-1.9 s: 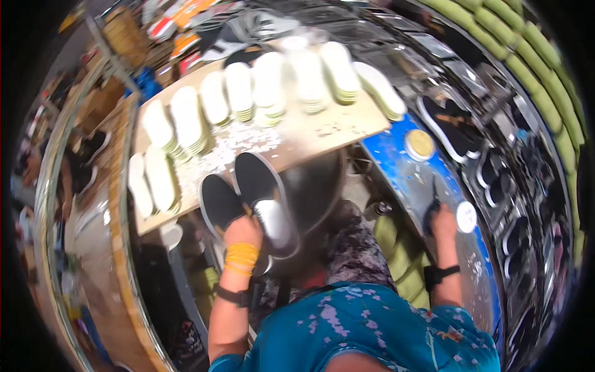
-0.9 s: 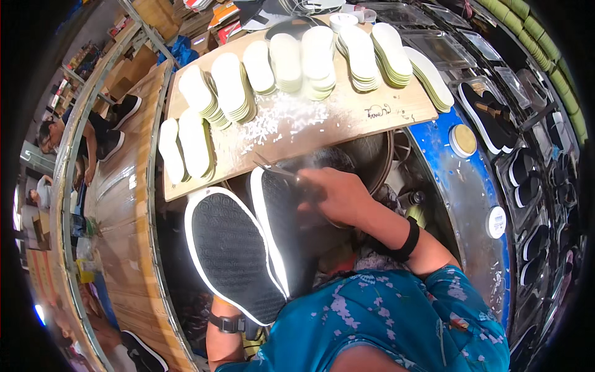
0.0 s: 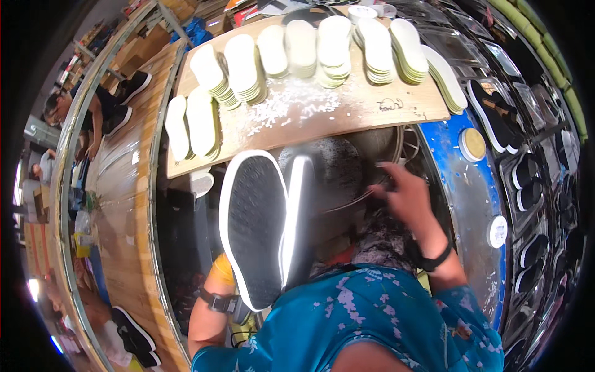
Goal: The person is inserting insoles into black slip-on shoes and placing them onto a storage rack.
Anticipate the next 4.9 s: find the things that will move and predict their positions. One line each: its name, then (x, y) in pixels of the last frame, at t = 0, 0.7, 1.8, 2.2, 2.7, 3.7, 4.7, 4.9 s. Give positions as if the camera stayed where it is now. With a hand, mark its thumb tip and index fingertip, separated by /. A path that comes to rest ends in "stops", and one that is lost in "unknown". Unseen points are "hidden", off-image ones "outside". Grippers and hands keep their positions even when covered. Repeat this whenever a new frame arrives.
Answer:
pair of black slip-on shoes with tan trim: (268, 228) (276, 183) hidden hidden hidden hidden hidden (260, 182)
black-handled scissors: (379, 179) (471, 221) stops
round yellow sponge: (474, 143) (474, 143) (317, 87) (274, 95) (285, 84) (284, 98) (470, 150) (479, 137)
left hand: (226, 258)/(232, 249) (262, 215)/(276, 209) unknown
right hand: (375, 192)/(383, 167) (476, 186)/(481, 180) (352, 111)/(351, 103) (291, 125)/(289, 121) (297, 130)/(296, 129) (295, 135)/(293, 135) (476, 156)/(474, 152) (476, 143)/(475, 141)

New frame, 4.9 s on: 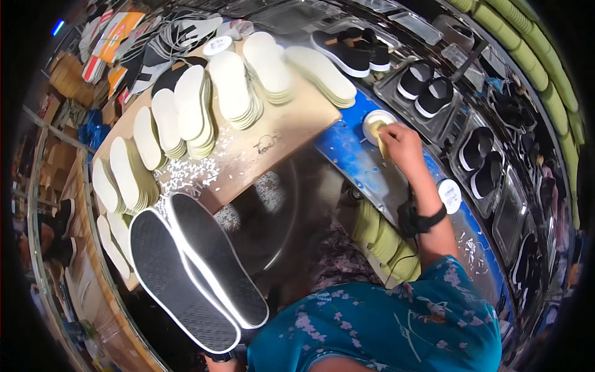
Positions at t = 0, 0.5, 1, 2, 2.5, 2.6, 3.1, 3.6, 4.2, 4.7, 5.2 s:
pair of black slip-on shoes with tan trim: (198, 270) (193, 272) (194, 281) (230, 256) stops
round yellow sponge: (379, 135) (387, 127) (395, 134) stops
white and green insole: (267, 63) (267, 63) (267, 63) (267, 63) (267, 63) (267, 63) (267, 63) (267, 63) (270, 58) (271, 54) (127, 232)
white and green insole: (322, 73) (322, 73) (322, 73) (322, 73) (322, 73) (322, 73) (322, 73) (322, 73) (322, 67) (324, 63) (328, 151)
left hand: (210, 317)/(221, 309) (183, 278)/(195, 263) (182, 302)/(202, 288) (290, 201)/(291, 187) (84, 347)/(91, 348) (59, 290)/(64, 284) outside (203, 357)/(201, 344) (298, 96)/(279, 72) (283, 69)/(271, 72) (64, 271)/(80, 266)
right hand: (382, 134)/(381, 131) (385, 120)/(387, 119) (281, 262)/(262, 234) (357, 113)/(351, 95) (360, 101)/(354, 91) (361, 99)/(355, 90) (364, 99)/(356, 88) (352, 96)/(346, 90) (349, 104)/(346, 101) (354, 99)/(351, 97) (435, 121)/(421, 110)

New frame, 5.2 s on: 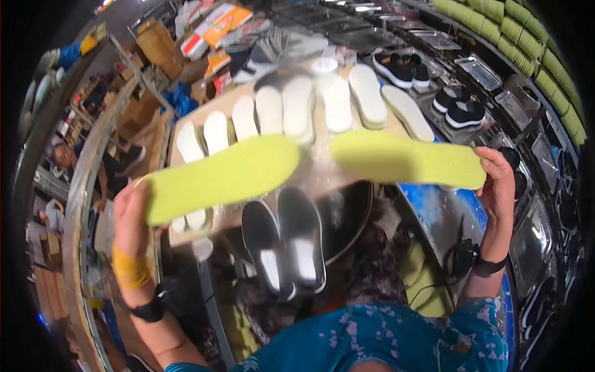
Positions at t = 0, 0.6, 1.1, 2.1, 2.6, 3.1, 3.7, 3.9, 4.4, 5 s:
pair of black slip-on shoes with tan trim: (284, 242) (284, 242) (284, 242) (125, 236) hidden hidden (113, 233) stops
white and green insole: (221, 179) (274, 293) (276, 249) hidden hidden hidden hidden hidden hidden hidden
white and green insole: (409, 160) (260, 335) (290, 270) hidden hidden hidden hidden hidden hidden hidden
pair of black slip-on shoes: (458, 106) (458, 106) (458, 106) (458, 106) (458, 106) (441, 87) (347, 160) (281, 233) stops
left hand: (142, 180)/(158, 186) (284, 345)/(283, 332) (284, 273)/(283, 271) (111, 239)/(112, 242) (269, 255)/(271, 247) (286, 282)/(284, 279) (266, 235)/(261, 222) (265, 244)/(249, 235) (296, 236)/(282, 246) (281, 243)/(282, 245)
right hand: (484, 159)/(475, 150) (319, 344)/(297, 334) (326, 279)/(320, 276) (333, 220)/(326, 209) (409, 106)/(406, 101) (428, 82)/(432, 86) (353, 226)/(364, 222) (293, 288)/(298, 281) (465, 229)/(473, 223) (469, 239)/(473, 234)

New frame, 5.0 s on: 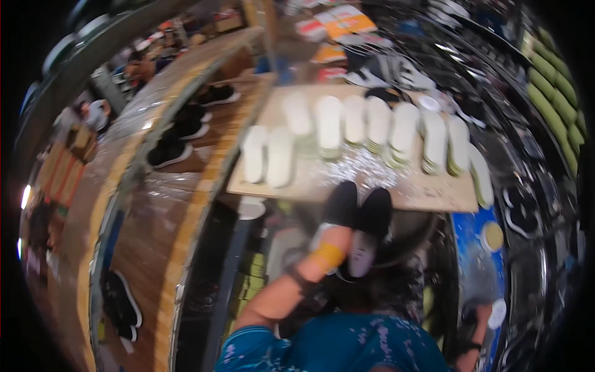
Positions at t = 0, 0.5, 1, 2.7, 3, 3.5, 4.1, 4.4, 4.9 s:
black-handled scissors: hidden (474, 290) (397, 260) (370, 283) (352, 275) (349, 258) (295, 267) (309, 259) (474, 190)
pair of black slip-on shoes: (355, 226) (335, 236) (321, 262) (301, 239) (304, 242) (183, 240) hidden hidden hidden
left hand: (347, 234)/(345, 237) (317, 248)/(325, 237) (303, 269)/(314, 260) (291, 247)/(307, 245) (301, 246)/(313, 245) (176, 247)/(173, 254) (123, 299)/(119, 297) (135, 278)/(134, 274) (343, 154)/(347, 144)
right hand: (480, 302)/(484, 300) (475, 287)/(473, 278) (391, 271)/(395, 238) (365, 293)/(369, 273) (358, 292)/(355, 265) (342, 268)/(346, 245) (293, 280)/(296, 262) (311, 269)/(308, 256) (472, 192)/(474, 180)

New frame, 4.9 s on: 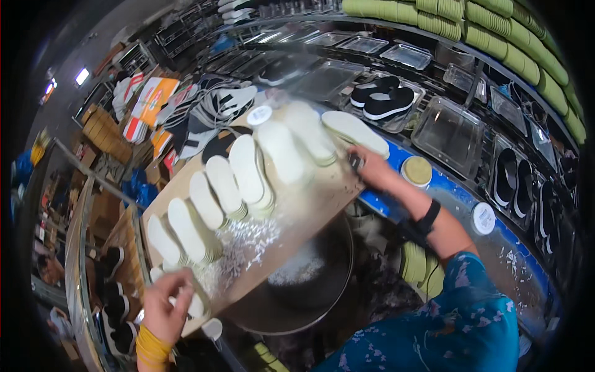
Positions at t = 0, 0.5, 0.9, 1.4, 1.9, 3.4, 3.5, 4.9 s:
black-handled scissors: (355, 162) (349, 90) (373, 81) (337, 237) (281, 348) (344, 316) (343, 314) (329, 326)
pair of black slip-on shoes: (383, 98) (383, 98) (376, 95) (321, 192) (265, 308) (267, 335) (268, 334) (247, 342)
left hand: (190, 293)/(187, 277) (329, 292)/(327, 292) (319, 302)/(319, 303) (274, 323)/(270, 309) (254, 327)/(253, 325) (259, 356)/(254, 341) (259, 356)/(254, 340) (281, 338)/(288, 330)
right hand: (355, 167)/(348, 153) (357, 91)/(352, 73) (371, 88)/(379, 75) (338, 249)/(315, 214) (299, 340)/(272, 334) (350, 329)/(329, 306) (350, 327)/(330, 305) (332, 338)/(318, 320)

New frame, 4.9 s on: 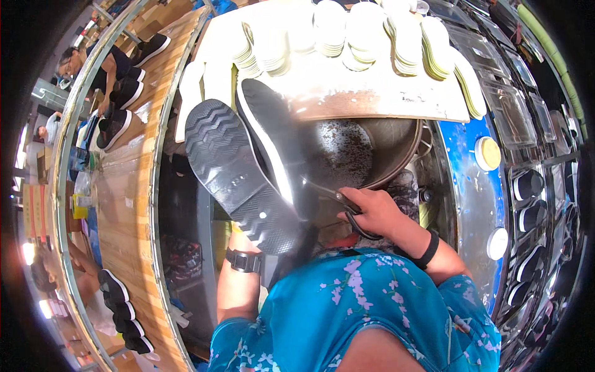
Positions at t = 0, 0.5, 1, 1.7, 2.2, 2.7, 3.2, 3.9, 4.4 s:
black-handled scissors: (346, 205) (321, 202) (332, 185) (395, 190) (531, 178) (521, 152) (515, 152) (322, 180) (383, 176)
pair of black slip-on shoes: (253, 167) (256, 172) (134, 220) hidden hidden (106, 248) stops
pair of black slip-on shoes: (529, 200) (529, 200) (529, 200) (529, 200) (529, 200) (548, 161) (565, 144) (284, 136) (269, 176)
left hand: (290, 185)/(302, 181) (274, 171)/(286, 166) (131, 228)/(128, 227) (191, 128)/(193, 115) (362, 197)/(352, 184) (370, 197)/(355, 189) (348, 165)/(352, 161) (285, 150)/(271, 155) (249, 191)/(249, 180)
right hand: (339, 221)/(339, 192) (337, 224)/(329, 194) (324, 202)/(326, 174) (381, 182)/(371, 169) (529, 183)/(544, 169) (517, 161)/(528, 148) (503, 166)/(523, 130) (315, 190)/(310, 161) (370, 183)/(369, 152)

